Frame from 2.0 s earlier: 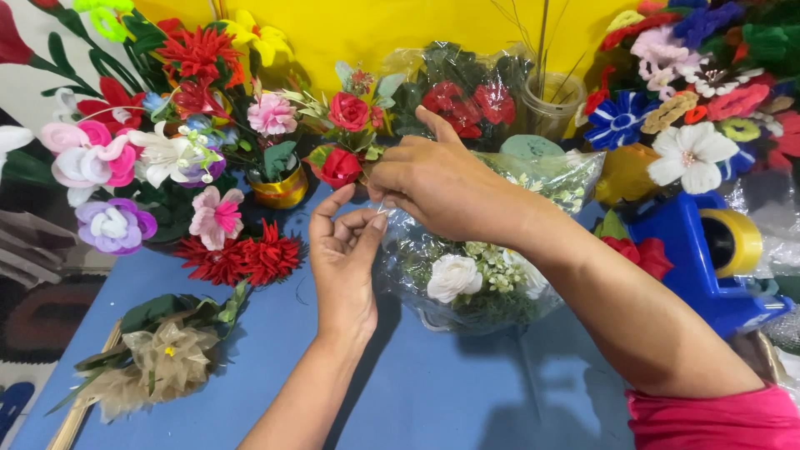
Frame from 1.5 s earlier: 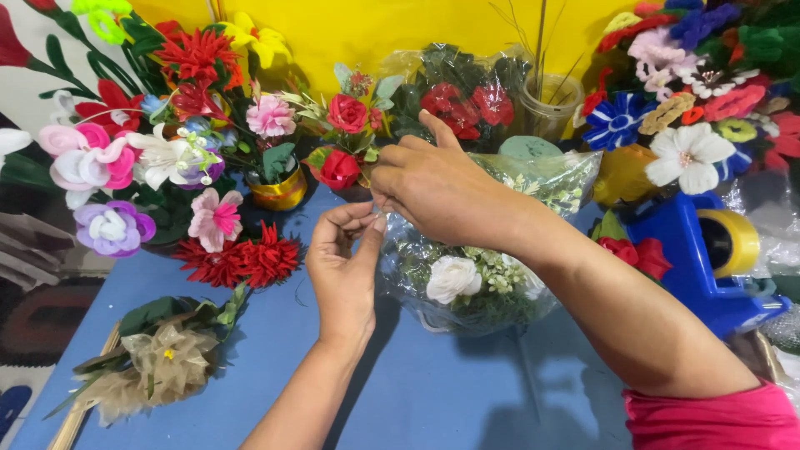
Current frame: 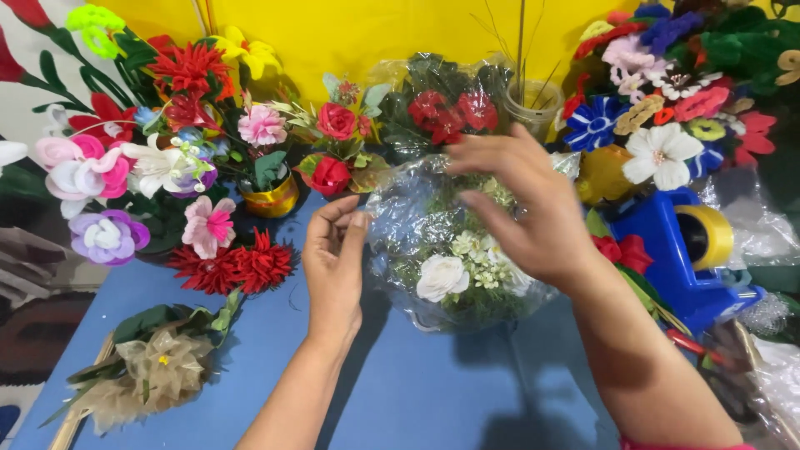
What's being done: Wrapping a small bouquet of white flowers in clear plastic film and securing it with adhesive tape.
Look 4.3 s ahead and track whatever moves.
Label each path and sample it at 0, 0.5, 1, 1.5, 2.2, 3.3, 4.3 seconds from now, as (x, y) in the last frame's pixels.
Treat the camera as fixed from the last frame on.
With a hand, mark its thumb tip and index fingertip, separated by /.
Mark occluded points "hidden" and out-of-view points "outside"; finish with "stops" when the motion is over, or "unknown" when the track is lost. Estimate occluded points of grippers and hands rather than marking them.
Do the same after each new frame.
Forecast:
white flower bouquet in clear plastic film: (456, 244) (465, 244) (471, 240) (459, 237) (441, 237) stops
left hand: (359, 216)/(356, 202) (368, 209)/(373, 214) (356, 228)/(366, 214) (380, 290)/(381, 269) (379, 291)/(377, 281) (378, 301)/(379, 289) (379, 298)/(380, 295)
right hand: (461, 194)/(451, 170) (689, 200)/(689, 188) (595, 219)/(593, 196) (553, 246)/(534, 245) (575, 252)/(516, 256) (528, 313)/(520, 287) (514, 292)/(513, 281)

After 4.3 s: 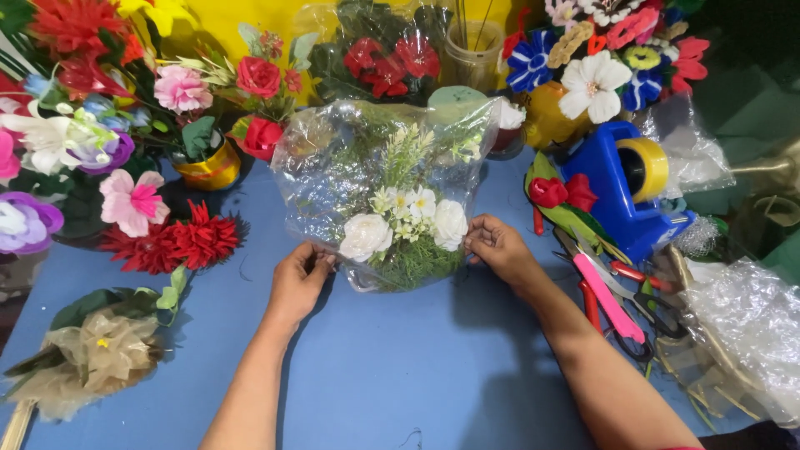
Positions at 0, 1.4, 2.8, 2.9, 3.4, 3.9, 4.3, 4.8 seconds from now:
right hand: (466, 242)/(465, 232) (482, 204)/(476, 206) (666, 200)/(672, 212) (663, 198)/(674, 210) (682, 193)/(686, 195) (682, 212)/(693, 217) (690, 213)/(697, 216) (696, 215)/(704, 218)

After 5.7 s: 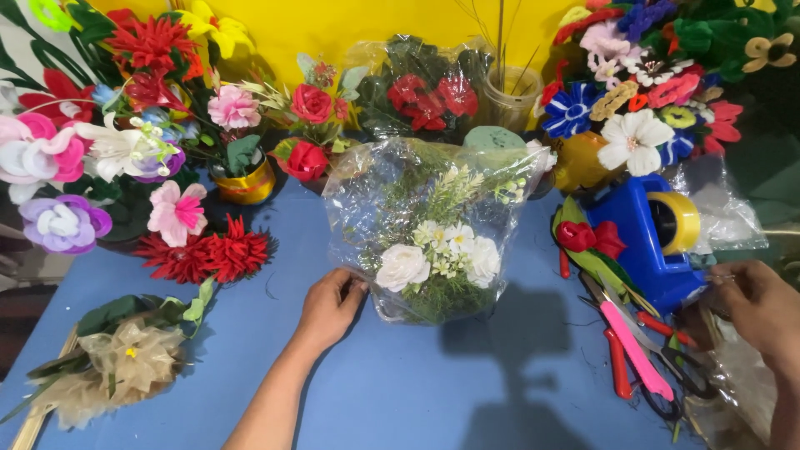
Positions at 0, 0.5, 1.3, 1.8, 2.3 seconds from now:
left hand: (363, 284)/(367, 283) (362, 283)/(369, 282) (362, 284)/(365, 286) (363, 284)/(366, 284) (334, 270)/(333, 254)

